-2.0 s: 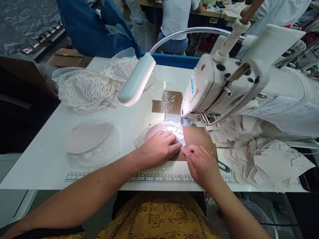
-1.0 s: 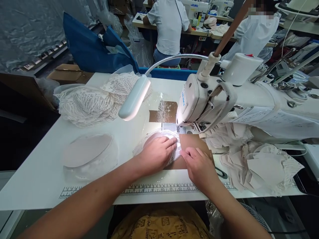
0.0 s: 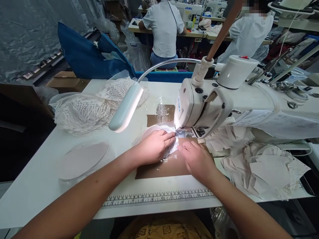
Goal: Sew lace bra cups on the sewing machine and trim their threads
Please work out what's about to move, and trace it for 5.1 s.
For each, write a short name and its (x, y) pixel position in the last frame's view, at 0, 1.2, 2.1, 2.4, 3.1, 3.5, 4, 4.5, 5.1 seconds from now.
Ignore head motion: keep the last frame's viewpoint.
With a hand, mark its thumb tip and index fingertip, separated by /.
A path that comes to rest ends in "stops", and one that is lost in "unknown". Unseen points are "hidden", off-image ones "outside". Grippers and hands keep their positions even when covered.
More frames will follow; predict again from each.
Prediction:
padded bra cup with white lace: (159, 139) (156, 128) (159, 148) (160, 151) (161, 151) (161, 147) (161, 139) stops
left hand: (165, 147)/(175, 139) (166, 137)/(178, 134) (169, 148)/(163, 147) (173, 151)/(170, 151) (173, 152)/(176, 145) (171, 148)/(176, 142) (168, 147)/(177, 145) (164, 151)/(176, 145) (163, 149)/(176, 143)
right hand: (189, 155)/(180, 152) (187, 148)/(176, 139) (188, 147)/(179, 140) (189, 148)/(179, 141) (186, 150)/(177, 145) (184, 147)/(176, 141) (187, 150)/(177, 145) (186, 148)/(177, 143) (187, 148)/(177, 140)

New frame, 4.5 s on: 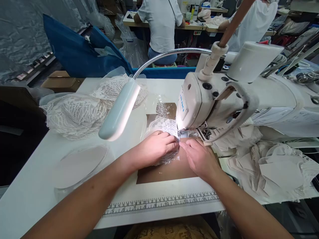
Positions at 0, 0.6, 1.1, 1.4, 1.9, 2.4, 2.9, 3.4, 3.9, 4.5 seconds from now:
left hand: (166, 152)/(178, 146) (165, 150)/(178, 143) (167, 147)/(178, 136) (171, 147)/(178, 139) (169, 149)/(179, 145) (173, 153)/(175, 147) (170, 152)/(172, 154) (174, 149)/(169, 149) (171, 145)/(166, 151) (173, 149)/(177, 144)
right hand: (190, 149)/(180, 144) (190, 148)/(179, 140) (189, 147)/(179, 140) (189, 148)/(179, 140) (190, 151)/(179, 146) (190, 149)/(180, 141) (179, 154)/(179, 150) (183, 158)/(178, 159) stops

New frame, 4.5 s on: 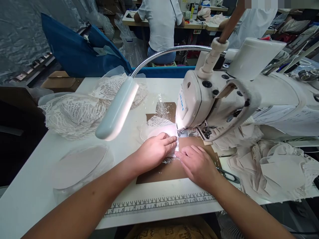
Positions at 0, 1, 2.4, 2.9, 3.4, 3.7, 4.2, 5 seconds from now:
left hand: (173, 149)/(177, 144) (174, 147)/(179, 141) (170, 138)/(168, 144) (168, 142)/(168, 145) (170, 150)/(170, 146) (173, 142)/(171, 143) (173, 138)/(168, 144) (171, 137)/(167, 144)
right hand: (184, 158)/(177, 157) (185, 156)/(179, 156) (181, 146)/(179, 139) (176, 142)/(178, 142) (181, 144)/(179, 145) (191, 152)/(179, 147) (190, 148)/(179, 139) (192, 148)/(178, 138)

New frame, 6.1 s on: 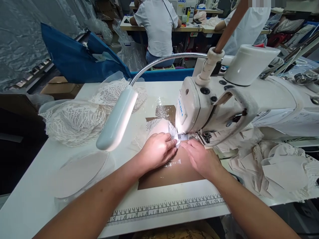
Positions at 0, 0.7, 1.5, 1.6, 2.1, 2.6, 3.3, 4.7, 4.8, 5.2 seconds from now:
padded bra cup with white lace: (160, 132) (160, 132) (157, 126) (157, 125) (150, 141) (154, 165) (157, 166) (165, 191) (170, 185) (165, 179)
padded bra cup with sheer mesh edge: (81, 176) (81, 176) (81, 176) (81, 176) (81, 176) (81, 176) (81, 176) (81, 176) (81, 176) (146, 131)
left hand: (176, 147)/(174, 145) (176, 146)/(174, 144) (172, 140)/(171, 129) (172, 139)/(170, 127) (168, 146)/(160, 146) (163, 141)/(161, 143) (163, 143)/(171, 129) (157, 183)/(166, 160) (164, 172)/(173, 150) (156, 145)/(165, 136)
right hand: (191, 152)/(180, 142) (191, 152)/(180, 145) (184, 163)/(177, 162) (181, 170)/(175, 168) (180, 176)/(183, 183) (178, 170)/(171, 161) (175, 177)/(172, 172) (188, 180)/(185, 180) (185, 178)/(183, 177) (181, 172)/(184, 173)

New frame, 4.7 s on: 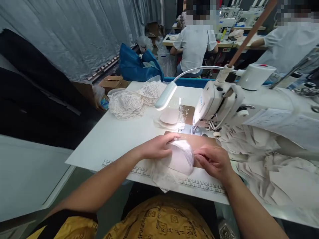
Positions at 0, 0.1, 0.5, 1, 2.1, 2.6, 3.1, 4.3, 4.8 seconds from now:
padded bra cup with white lace: (175, 159) (179, 159) (176, 156) (176, 155) (180, 155) (181, 155) (180, 152) (179, 147) (178, 142)
left hand: (171, 153)/(180, 140) (177, 148)/(187, 136) (175, 129)/(183, 125) (181, 124)/(181, 127) (184, 137)/(190, 134) (190, 142)/(189, 142) (185, 136)/(181, 137) (187, 140)/(193, 133) (185, 136)/(190, 133)
right hand: (195, 156)/(192, 157) (192, 156)/(191, 157) (190, 154)/(192, 158) (190, 152)/(191, 157) (193, 150)/(191, 151) (194, 151)/(190, 156) (191, 165)/(196, 172) (194, 143)/(193, 139) (197, 140)/(194, 136)

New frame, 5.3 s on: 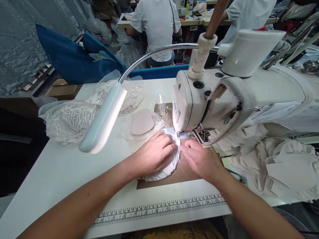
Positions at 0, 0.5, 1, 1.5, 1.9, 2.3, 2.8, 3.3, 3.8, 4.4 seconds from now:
padded bra cup with white lace: (162, 156) (162, 156) (162, 156) (162, 155) (163, 155) (162, 154) (162, 155) (163, 150) (163, 143) (162, 138)
left hand: (173, 154)/(177, 149) (172, 157)/(179, 149) (173, 156)/(179, 149) (174, 151)/(177, 146) (176, 157)/(181, 150) (174, 157)/(181, 150) (173, 157)/(180, 148) (174, 151)/(180, 144) (173, 148)/(178, 138) (166, 158)/(170, 147)
right hand: (190, 151)/(180, 149) (191, 151)/(180, 149) (190, 151)/(180, 149) (189, 148)/(178, 140) (190, 149)/(181, 144) (189, 151)/(179, 147) (187, 149)/(178, 144) (188, 148)/(178, 143) (188, 149)/(178, 142) (192, 152)/(179, 146)

